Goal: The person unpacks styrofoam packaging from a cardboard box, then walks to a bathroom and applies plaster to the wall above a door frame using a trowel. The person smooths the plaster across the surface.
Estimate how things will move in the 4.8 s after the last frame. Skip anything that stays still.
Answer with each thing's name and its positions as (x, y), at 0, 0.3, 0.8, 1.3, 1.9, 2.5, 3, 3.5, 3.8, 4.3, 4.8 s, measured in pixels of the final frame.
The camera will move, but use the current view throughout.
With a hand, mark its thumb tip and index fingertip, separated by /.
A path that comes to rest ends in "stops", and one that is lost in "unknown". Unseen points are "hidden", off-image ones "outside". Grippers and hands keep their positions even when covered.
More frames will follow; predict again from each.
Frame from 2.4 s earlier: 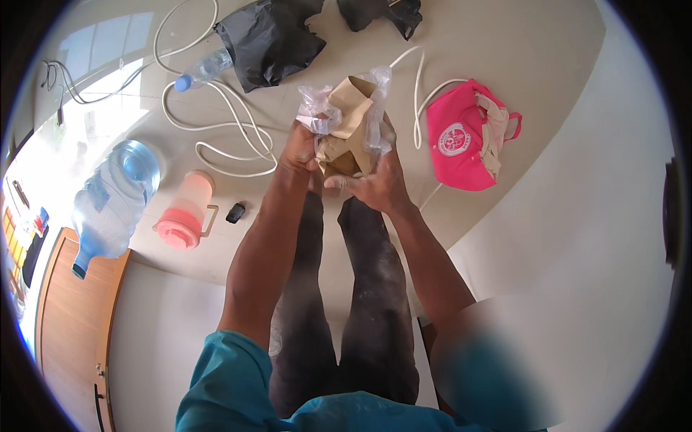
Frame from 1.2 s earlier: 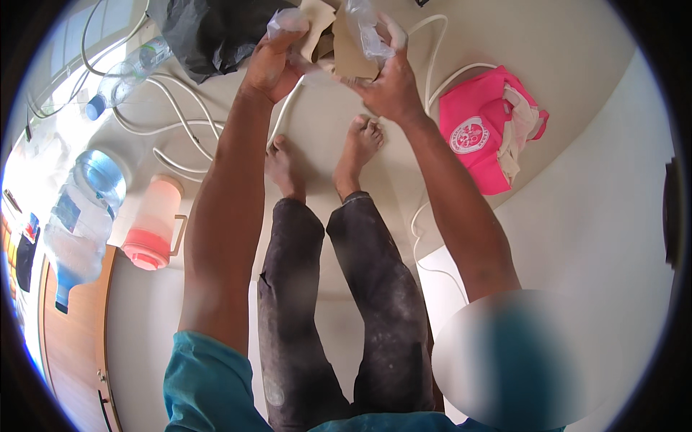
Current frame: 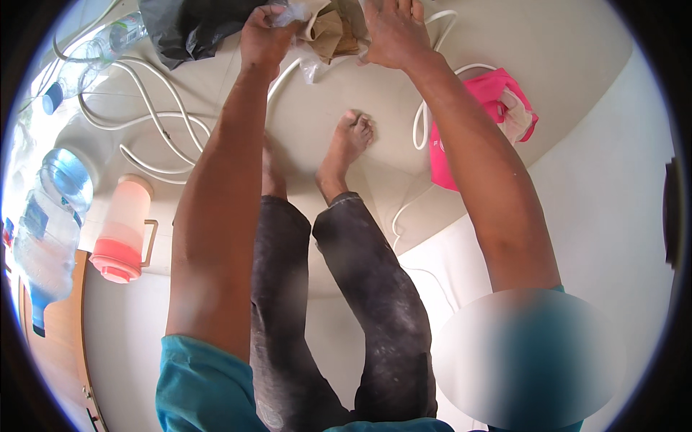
brown paper wrapper: (329, 32) (333, 32) (333, 42) (323, 38) (362, 108) (357, 53) (366, 6) hidden hidden hidden hidden
clear plastic bag: (308, 32) (308, 34) (311, 41) (299, 38) (316, 41) (322, 8) outside outside outside stops
left hand: (300, 20)/(283, 13) (303, 20)/(280, 10) (310, 9)/(298, 6) (273, 21)/(272, 15) (291, 29)/(297, 22) (286, 62)/(270, 54) (357, 87)/(360, 82) (435, 26)/outside (391, 117)/(384, 70) (270, 296)/(268, 274) (265, 349)/(254, 328)
right hand: (368, 47)/outside (375, 42)/(373, 11) (348, 37)/(327, 22) (337, 29)/(323, 22) (392, 126)/(369, 114) (371, 56)/(368, 38) outside/(366, 1) (438, 41)/(432, 30) (394, 186)/(393, 170) (357, 305)/(360, 289) (309, 346)/(308, 332)

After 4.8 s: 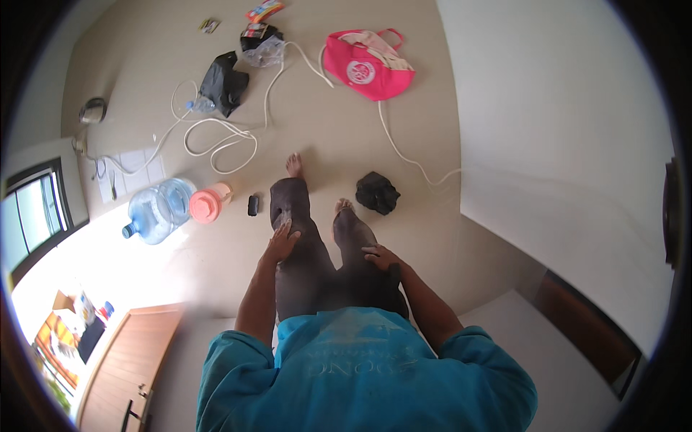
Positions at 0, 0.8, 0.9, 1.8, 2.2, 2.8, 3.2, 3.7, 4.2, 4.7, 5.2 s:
left hand: (300, 234)/(289, 219) (361, 254)/(363, 245) (372, 260)/(375, 252) (539, 253)/(537, 251) (547, 227)/(544, 227) (582, 214)/(580, 212) (587, 213)/(585, 211) (591, 203)/(588, 200) (602, 215)/(601, 213) (597, 210)/(595, 209) (609, 222)/(607, 220)
right hand: (365, 257)/(363, 248) (404, 335)/(404, 327) (410, 338)/(408, 331) (503, 299)/(495, 298) (525, 278)/(517, 278) (551, 255)/(547, 254) (568, 243)/(565, 243) (578, 241)/(577, 240) (581, 241)/(579, 240) (584, 244)/(583, 242) (591, 237)/(590, 237)

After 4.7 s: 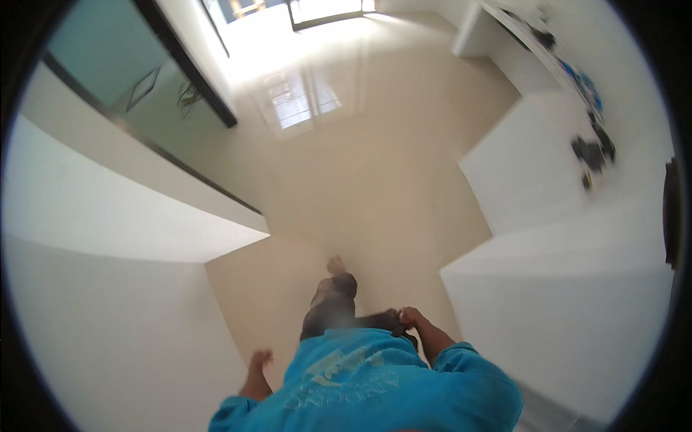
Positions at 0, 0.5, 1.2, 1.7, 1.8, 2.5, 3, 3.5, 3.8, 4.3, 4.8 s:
left hand: (269, 344)/(274, 349) (254, 150)/(254, 153) (208, 170)/(211, 169) (151, 186)/(153, 188) (150, 196)/(153, 200) (100, 211)/(102, 215) (86, 224)/(87, 226) (57, 245)/(60, 247) (49, 247)/(51, 250) (51, 239)/(54, 239) (50, 236)/(53, 236)
right hand: (402, 322)/(398, 320) (359, 192)/(359, 188) (266, 108)/(266, 111) (174, 121)/(179, 123) (167, 128)/(172, 128) (110, 155)/(112, 153) (93, 176)/(95, 175) (72, 199)/(73, 197) (54, 212)/(55, 210) (44, 239)/(42, 242) (46, 240)/(44, 244)

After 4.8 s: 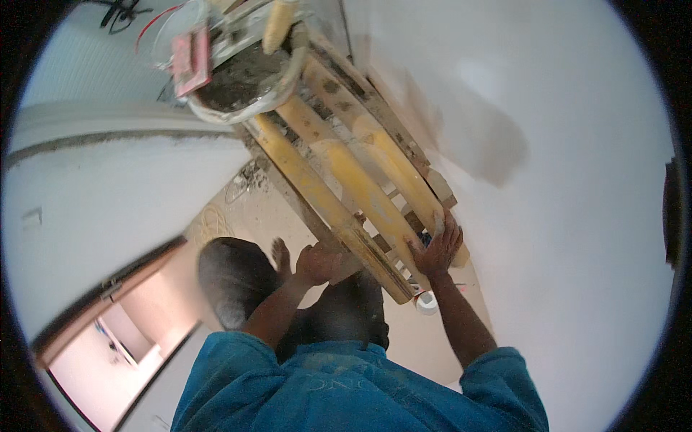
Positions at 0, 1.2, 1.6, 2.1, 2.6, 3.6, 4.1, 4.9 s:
pink plastering float: (191, 62) (191, 62) (191, 62) (191, 62) (191, 62) (140, 31) hidden hidden
left hand: (339, 260)/(336, 255) (338, 179)/(295, 200) (327, 184)/(284, 194) (334, 173)/(286, 196) (261, 212)/(261, 217) (106, 57)/(132, 39) (118, 9)/outside unknown
right hand: (410, 235)/(443, 211) (421, 247)/(448, 232) (422, 249)/(448, 232) (426, 250)/(449, 234) (445, 258)/(450, 241) (506, 210)/(492, 197) unknown

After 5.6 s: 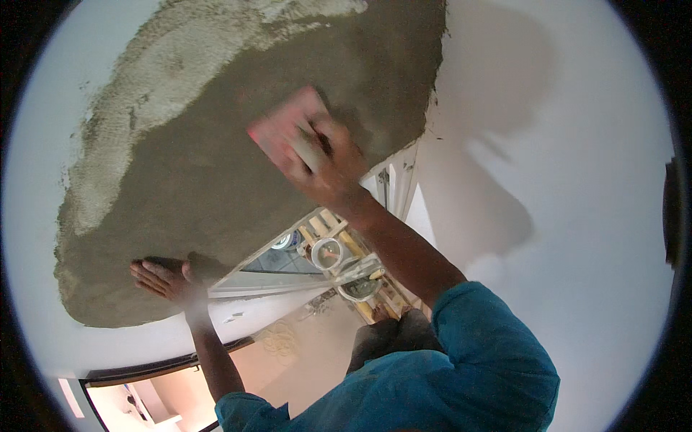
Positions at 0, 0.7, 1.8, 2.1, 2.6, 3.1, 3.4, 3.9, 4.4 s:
pink plastering float: (294, 132) (206, 199) (113, 230) (101, 219) (131, 257) (155, 272) (178, 236) (230, 269) (303, 198)
left hand: (187, 265)/(143, 260) (252, 316)/(243, 307) (229, 329)/(221, 326) (215, 336)/(206, 334) (204, 347)/(196, 343) (213, 354)/(206, 349) (237, 366)/(229, 362) (249, 365)/(241, 360) (262, 396)/(258, 394)
right hand: (306, 124)/(322, 97) (195, 206)/(187, 180) (142, 254)/(121, 258) (120, 232)/(99, 239) (130, 282)/(114, 278) (176, 280)/(154, 280) (210, 283)/(188, 280) (226, 278)/(218, 276) (284, 220)/(280, 213)

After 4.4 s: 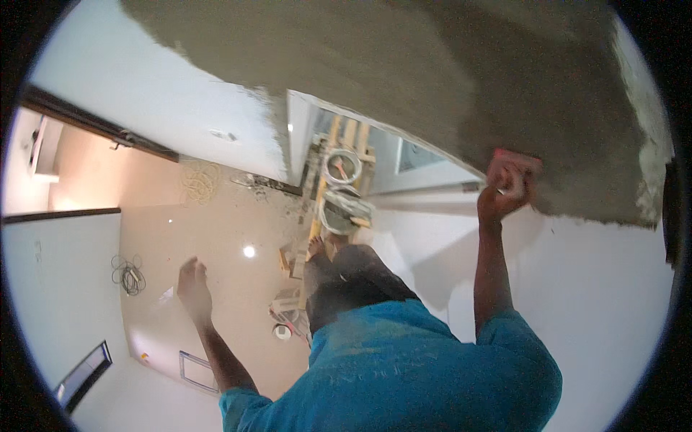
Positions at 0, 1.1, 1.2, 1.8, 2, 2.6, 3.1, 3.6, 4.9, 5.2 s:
pink plastering float: (514, 172) (330, 221) (324, 215) (184, 14) (156, 44) (186, 30) outside (190, 46) hidden hidden
left hand: (203, 256)/(197, 248) (269, 194)/(283, 179) (255, 191)/(267, 174) (167, 19)/(153, 31) (160, 36)/(153, 46) (185, 16)/(176, 27) (238, 30)/(220, 33) (218, 26)/(202, 36) unknown
right hand: (478, 157)/(474, 146) (369, 196)/(336, 170) (369, 198)/(347, 175) (442, 265)/(441, 261) (438, 255)/(436, 247) (436, 255)/(436, 245) (428, 248)/(428, 239) (424, 248)/(422, 237) (417, 241)/(419, 232) (414, 244)/(417, 236)

